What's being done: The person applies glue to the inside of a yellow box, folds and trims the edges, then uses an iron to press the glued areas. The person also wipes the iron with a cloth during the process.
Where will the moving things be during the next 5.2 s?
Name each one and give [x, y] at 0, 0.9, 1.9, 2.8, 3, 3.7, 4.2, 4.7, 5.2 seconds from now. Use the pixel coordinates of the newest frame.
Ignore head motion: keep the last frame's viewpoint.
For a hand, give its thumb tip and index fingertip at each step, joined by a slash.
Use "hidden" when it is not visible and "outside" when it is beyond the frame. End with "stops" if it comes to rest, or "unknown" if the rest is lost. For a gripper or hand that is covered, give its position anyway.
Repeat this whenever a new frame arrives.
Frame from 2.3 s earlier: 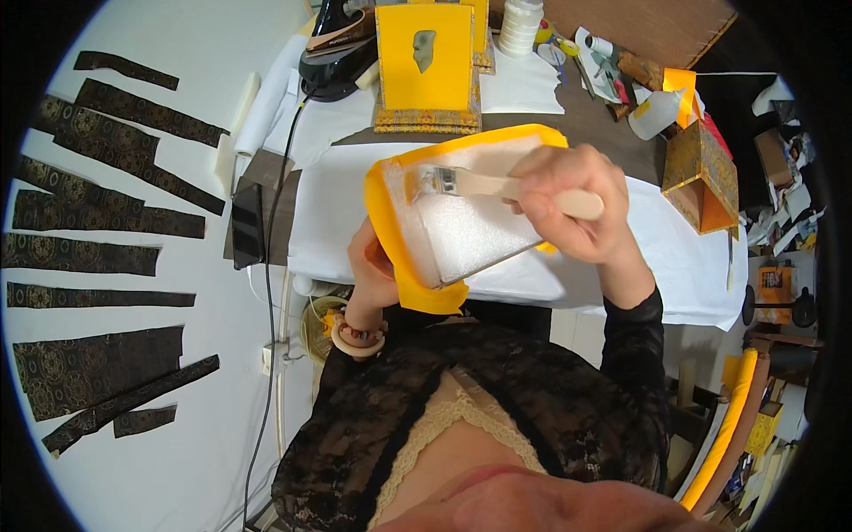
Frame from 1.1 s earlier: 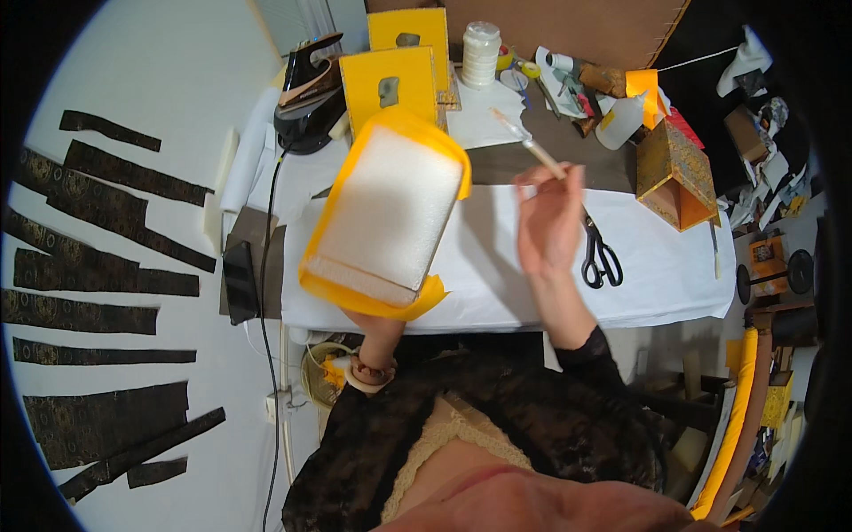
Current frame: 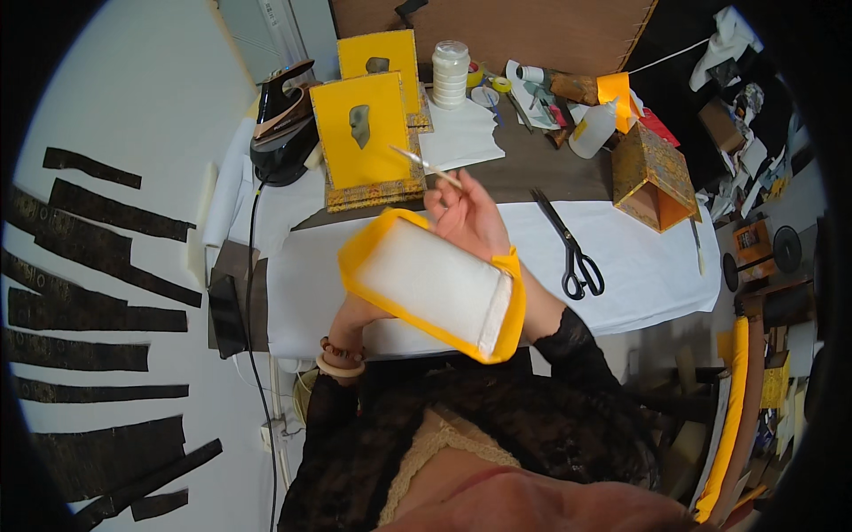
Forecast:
yellow fabric-covered foam box insert: [431, 283] [381, 274] [402, 253] [407, 284] [399, 290] [399, 289] stops
wooden-handled glue brush: [433, 169] [455, 42] [481, 39] [497, 41] [473, 35] [467, 52] [504, 67] [470, 303] [451, 321]
left hand: [407, 292]/[389, 248] [364, 318]/[354, 292] [386, 299]/[360, 263] [367, 299]/[334, 266] [360, 312]/[329, 282] [360, 309]/[328, 281] [367, 299]/[332, 270] [381, 296]/[339, 257] [386, 302]/[342, 258]
right hand: [468, 169]/[456, 175] [455, 52]/[453, 44] [523, 22]/[511, 23] [503, 26]/[509, 37] [467, 18]/[481, 31] [465, 51]/[464, 46] [517, 61]/[510, 59] [499, 286]/[496, 280] [464, 312]/[464, 309]

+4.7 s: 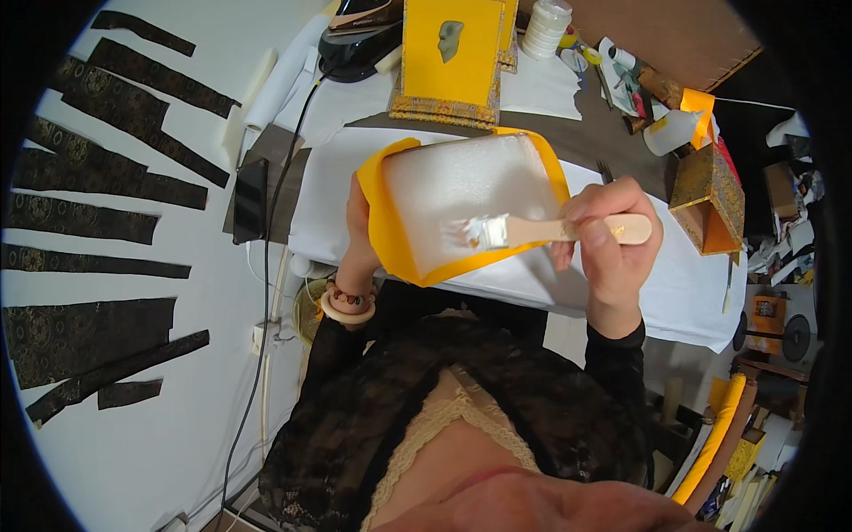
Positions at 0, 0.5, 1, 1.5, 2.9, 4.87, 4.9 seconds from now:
yellow fabric-covered foam box insert: [459, 203] [459, 205] [462, 208] [462, 211] [471, 240] [466, 216] [464, 217]
wooden-handled glue brush: [546, 231] [518, 247] [519, 239] [531, 254] [520, 185] [563, 254] [577, 242]
left hand: [431, 208]/[396, 156] [435, 216]/[400, 158] [441, 222]/[408, 159] [425, 207]/[400, 163] [450, 236]/[415, 180] [422, 206]/[398, 168] [422, 206]/[395, 168]
right hand: [582, 223]/[579, 216] [534, 241]/[535, 237] [531, 229]/[533, 228] [552, 233]/[554, 238] [540, 173]/[537, 179] [592, 237]/[594, 240] [606, 233]/[606, 235]

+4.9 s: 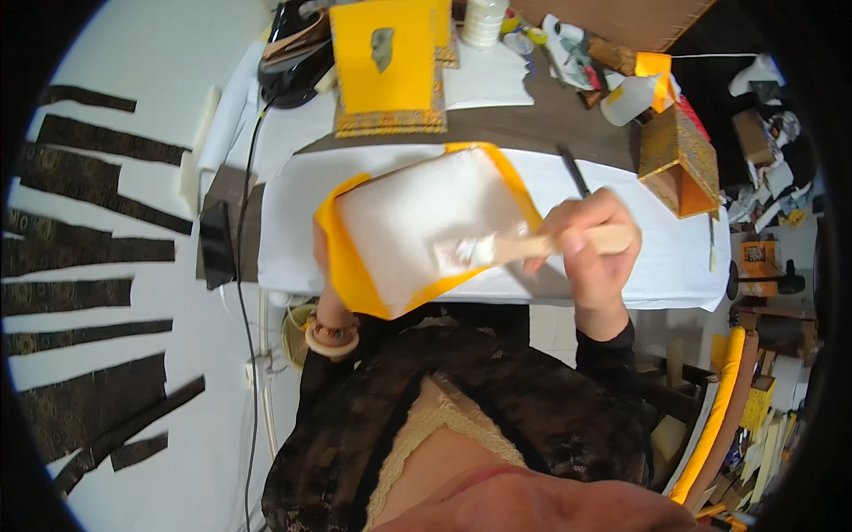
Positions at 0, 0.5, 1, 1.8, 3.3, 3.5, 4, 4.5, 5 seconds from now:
yellow fabric-covered foam box insert: [423, 229] [419, 231] [414, 230] [414, 249] [363, 223] stops
wooden-handled glue brush: [535, 246] [532, 56] [516, 58] stops
left hand: [379, 226]/[347, 192] [385, 246]/[362, 208] [392, 250]/[368, 209] [373, 262]/[380, 172] [356, 266]/[340, 178] [365, 265]/[346, 179] [350, 254]/[332, 179] [376, 257]/[347, 165] [389, 253]/[360, 170]
right hand: [564, 233]/[565, 234] [540, 50]/[539, 51] [586, 75]/[525, 61] [456, 110]/[378, 104] [469, 232]/[463, 209] [463, 226]/[465, 187] [430, 261]/[423, 204] [382, 203]/[369, 140] [410, 213]/[377, 164]

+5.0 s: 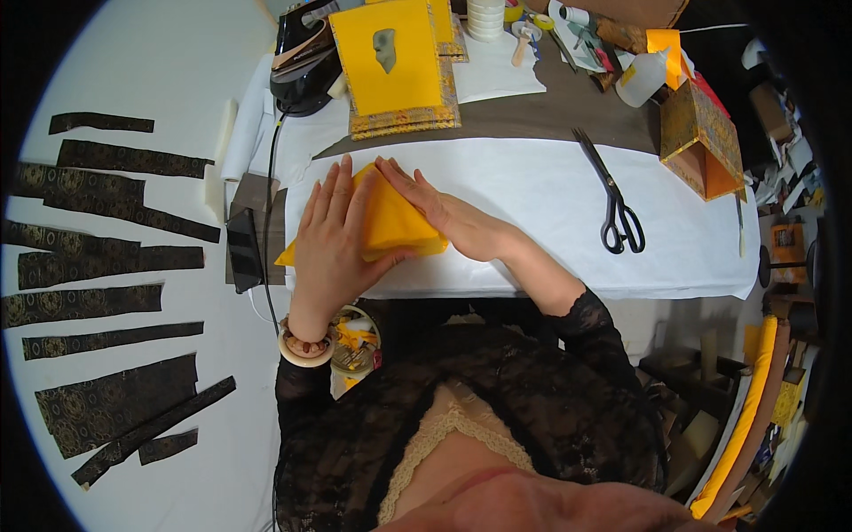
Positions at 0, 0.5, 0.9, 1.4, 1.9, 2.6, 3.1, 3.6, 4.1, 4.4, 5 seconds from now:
yellow fabric-covered foam box insert: [378, 218] [388, 215] [386, 214] [386, 216] [390, 215] [386, 223] [413, 255] [415, 254] [438, 257] [422, 249] [402, 262]
left hand: [406, 250]/[370, 170] [401, 247]/[373, 169] [402, 245]/[363, 164] [406, 248]/[409, 187] [402, 246]/[407, 188] [338, 200]/[325, 165] [358, 214]/[367, 185] [362, 219]/[371, 193] [376, 211]/[397, 192] [358, 205]/[390, 193] [357, 233]/[381, 211]
right hand: [420, 208]/[388, 163] [452, 217]/[437, 195] [448, 228]/[444, 218] [452, 233]/[447, 216] [446, 260]/[436, 212] [504, 232]/[518, 201] [474, 241]/[469, 214] [475, 220]/[488, 207] [453, 201]/[452, 188] [482, 220]/[508, 156] [471, 201]/[486, 139]

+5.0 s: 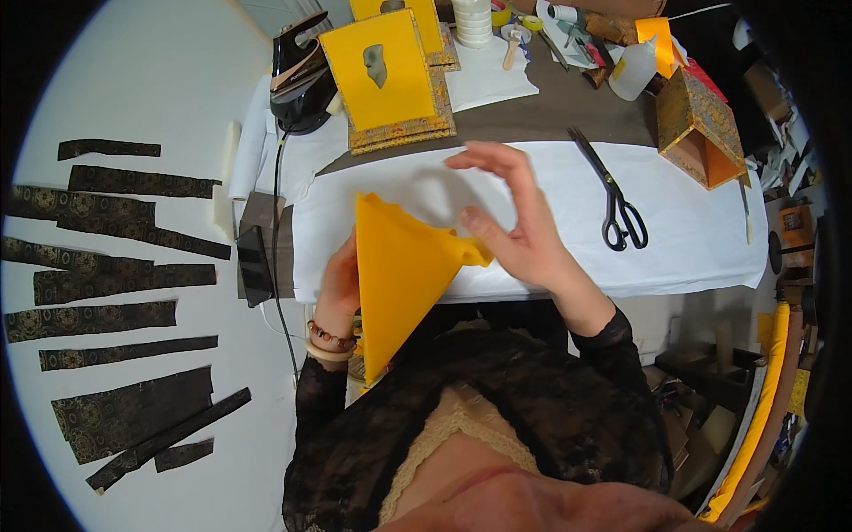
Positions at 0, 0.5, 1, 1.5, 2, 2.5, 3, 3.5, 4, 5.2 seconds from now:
yellow fabric-covered foam box insert: [405, 270] [401, 226] [443, 221] [456, 239] [458, 222] [453, 222] [454, 222] [453, 220] [450, 221] [436, 207]
left hand: [359, 244]/[382, 221] [396, 215]/[404, 191] [432, 269]/[418, 185] [407, 285]/[447, 214] [422, 266]/[452, 197] [422, 266]/[450, 196] [417, 265]/[447, 197] [424, 264]/[452, 196] [415, 266]/[445, 197] [401, 258]/[405, 198]
right hand: [463, 207]/[473, 145] [427, 265]/[441, 168] [487, 158]/[489, 134] [491, 173]/[500, 136] [472, 157]/[480, 134] [466, 164]/[476, 142] [470, 160]/[469, 142] [471, 175]/[486, 142] [484, 206]/[496, 175] [461, 209]/[485, 183]

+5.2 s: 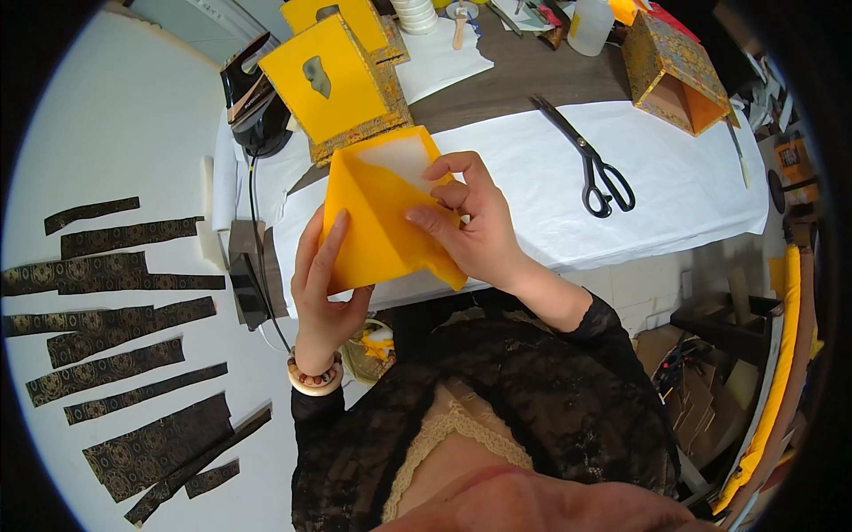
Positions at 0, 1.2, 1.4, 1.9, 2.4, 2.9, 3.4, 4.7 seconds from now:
yellow fabric-covered foam box insert: [386, 213] [392, 207] [387, 208] [387, 207] [387, 209] [332, 187] [365, 209] [395, 221]
left hand: [367, 268]/[350, 212] [407, 244]/[416, 210] [408, 243]/[419, 208] [409, 243]/[419, 206] [405, 241]/[416, 205] [356, 237]/[311, 235] [348, 240]/[307, 230] [362, 285]/[340, 253]
right hand: [409, 211]/[431, 178] [431, 193]/[426, 152] [419, 214]/[411, 160] [420, 206]/[402, 156] [433, 220]/[415, 184] [522, 194]/[526, 195] [665, 247]/[663, 253] [590, 219]/[617, 171]

